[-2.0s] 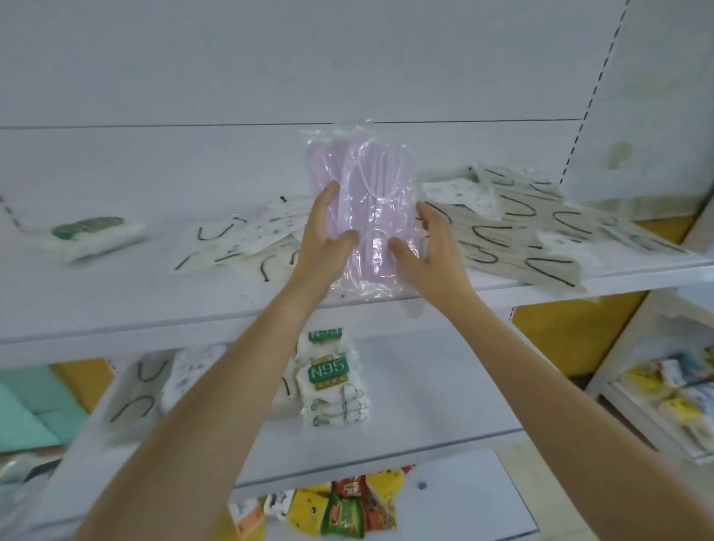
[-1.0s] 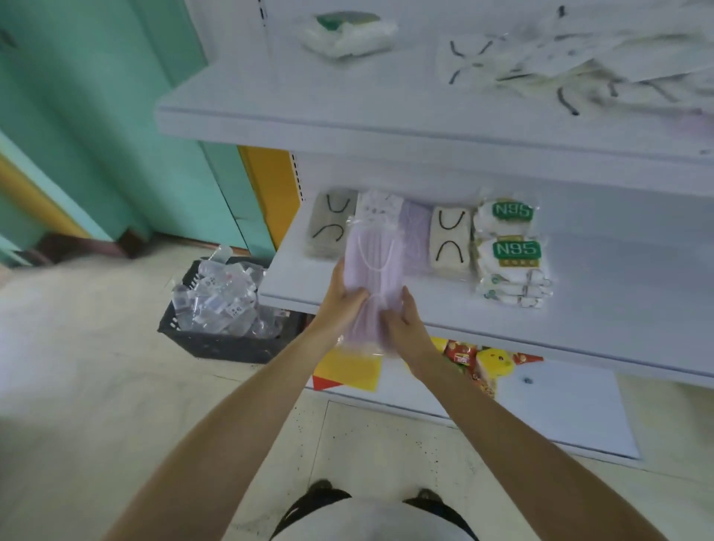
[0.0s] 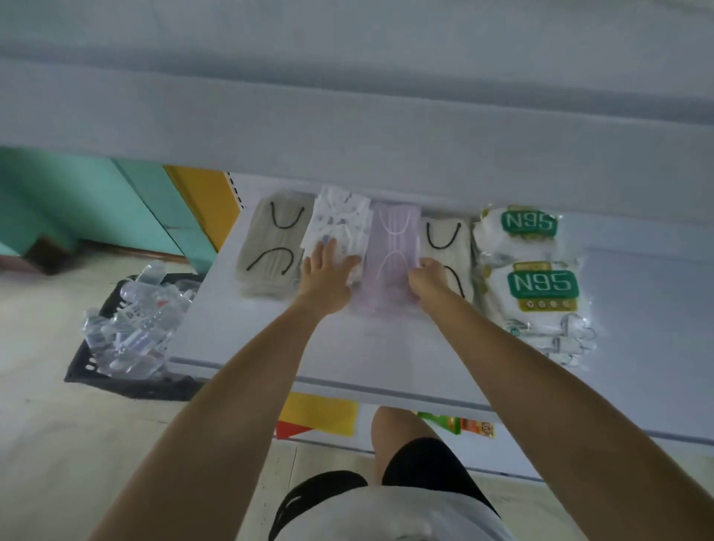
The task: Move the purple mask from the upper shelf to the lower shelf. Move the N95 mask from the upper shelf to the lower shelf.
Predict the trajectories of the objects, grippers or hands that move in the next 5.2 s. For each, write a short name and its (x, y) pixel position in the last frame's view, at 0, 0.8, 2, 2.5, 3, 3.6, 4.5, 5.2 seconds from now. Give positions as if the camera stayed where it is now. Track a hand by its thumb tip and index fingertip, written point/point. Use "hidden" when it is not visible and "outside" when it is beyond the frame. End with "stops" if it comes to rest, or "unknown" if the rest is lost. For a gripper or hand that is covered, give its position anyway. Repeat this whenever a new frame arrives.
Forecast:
N95 mask pack: outside outside outside outside outside outside (654, 331) (539, 221)
left hand: (342, 285)/(355, 255) (318, 376)/(345, 331) outside outside unknown
right hand: (415, 269)/(414, 264) (382, 375)/(365, 322) outside outside unknown

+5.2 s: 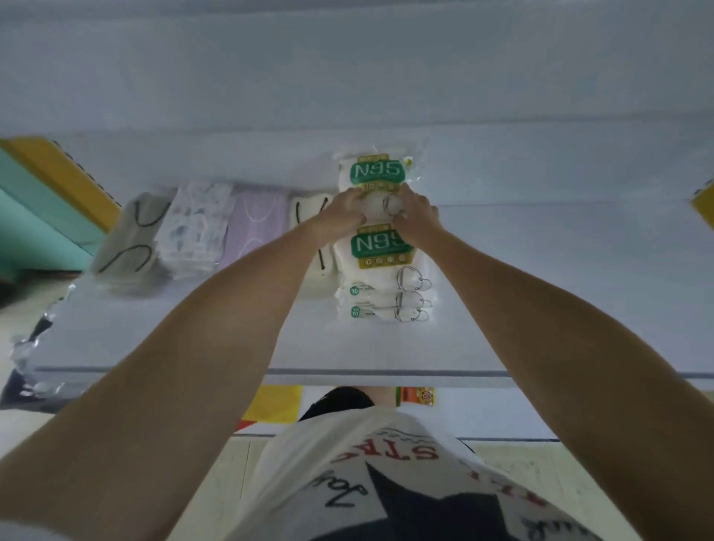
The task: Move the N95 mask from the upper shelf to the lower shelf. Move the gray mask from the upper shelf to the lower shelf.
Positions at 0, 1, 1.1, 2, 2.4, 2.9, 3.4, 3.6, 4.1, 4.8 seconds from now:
N95 mask pack: (377, 184) outside hidden hidden hidden hidden hidden hidden hidden hidden

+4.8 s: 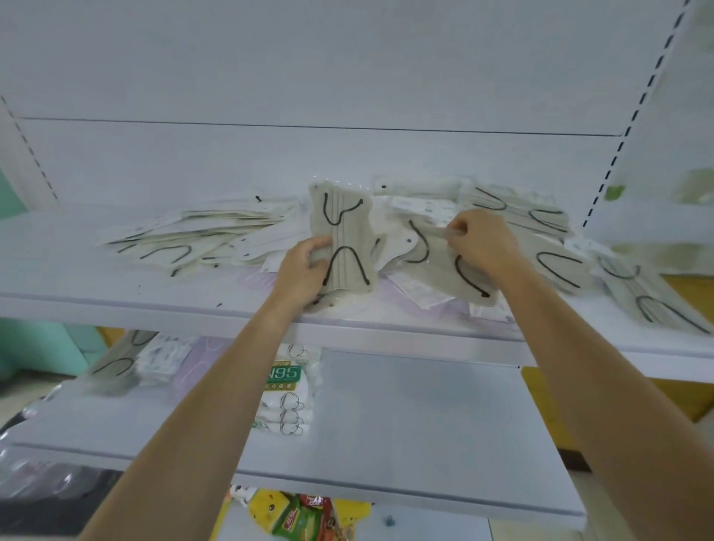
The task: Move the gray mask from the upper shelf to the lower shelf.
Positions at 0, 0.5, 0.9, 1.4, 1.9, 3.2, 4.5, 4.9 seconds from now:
gray mask pack with black loops: (343, 240) (355, 233) (291, 222) (297, 222) (306, 228) (317, 240) (312, 191) (99, 348)
left hand: (322, 260)/(330, 237) (331, 232)/(338, 239) (281, 258)/(281, 223) (283, 256)/(284, 220) (293, 253)/(294, 223) (302, 247)/(303, 230) (293, 209)/(252, 166) (106, 384)/(59, 336)
right hand: (458, 232)/(448, 233) (397, 233)/(396, 225) (360, 259)/(379, 243) (354, 257)/(351, 234) (439, 149)/(425, 134) (366, 256)/(383, 245) (337, 203)/(356, 162) (141, 359)/(166, 298)

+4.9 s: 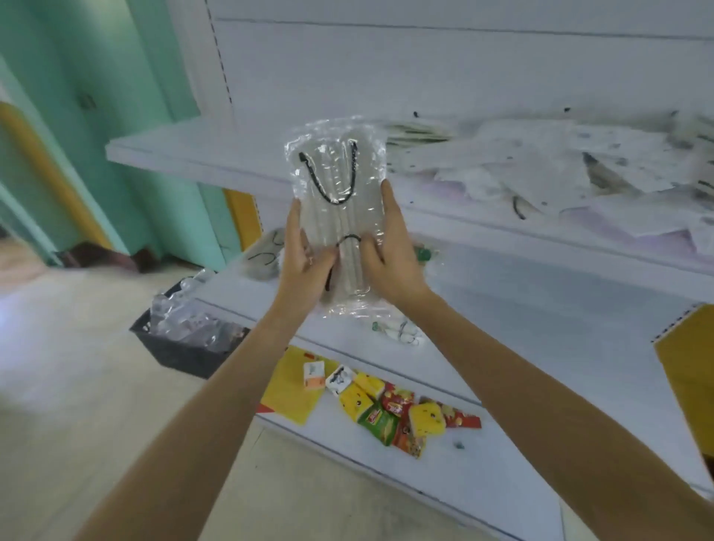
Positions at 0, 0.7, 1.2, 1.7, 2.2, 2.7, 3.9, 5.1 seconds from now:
gray mask pack with black loops: (340, 214) (273, 281) (251, 249) (271, 241) (271, 241) (268, 248) stops
left hand: (330, 249)/(298, 203) (261, 303)/(258, 290) (233, 266)/(235, 258) (253, 251)/(257, 243) (250, 253)/(258, 247) (243, 248)/(246, 238) (428, 164)/(456, 142) (704, 179)/(711, 154)
right hand: (365, 232)/(386, 184) (282, 302)/(290, 293) (253, 275)/(267, 265) (268, 255)/(285, 246) (269, 263)/(279, 251) (260, 270)/(269, 257) (486, 221)/(496, 196) outside

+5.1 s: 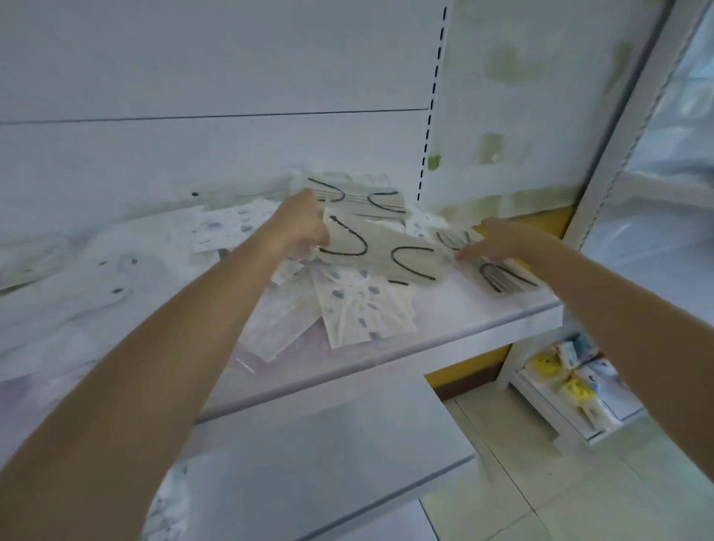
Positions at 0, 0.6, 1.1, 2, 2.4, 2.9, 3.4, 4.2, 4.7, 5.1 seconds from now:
gray mask pack with black loops: (377, 249) (375, 226) (338, 196) (285, 204) (293, 207) (328, 188) (142, 232) outside outside outside
left hand: (326, 243)/(320, 218) (316, 174)/(300, 164) (305, 196)/(296, 174) (235, 211)/(230, 186) (248, 200)/(245, 180) (306, 188)/(271, 148) (102, 221)/(45, 168) outside outside outside
right hand: (454, 253)/(481, 221) (454, 163)/(448, 128) (357, 176)/(359, 149) (383, 203)/(381, 184) (397, 176)/(397, 160) (355, 187)/(353, 161) (202, 218)/(191, 160) outside outside outside

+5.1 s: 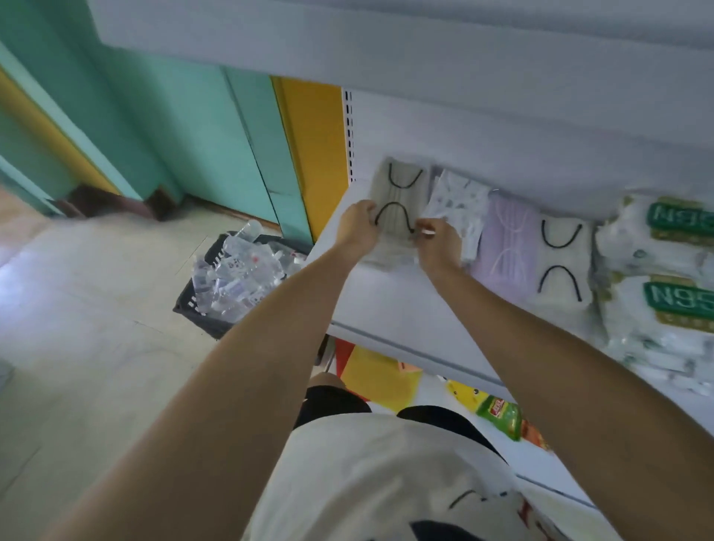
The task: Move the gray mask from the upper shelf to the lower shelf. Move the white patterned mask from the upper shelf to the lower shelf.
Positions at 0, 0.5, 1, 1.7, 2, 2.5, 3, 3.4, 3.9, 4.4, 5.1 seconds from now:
gray mask pack with black loops: (396, 204) (394, 204) (410, 218) (410, 218) (410, 218) (410, 218) hidden hidden hidden hidden hidden
left hand: (365, 219)/(375, 211) (372, 224)/(372, 219) (390, 257)/(415, 233) outside outside outside outside outside outside outside outside
right hand: (422, 232)/(418, 223) (420, 254)/(420, 224) (462, 298)/(429, 261) outside outside outside outside outside outside outside outside

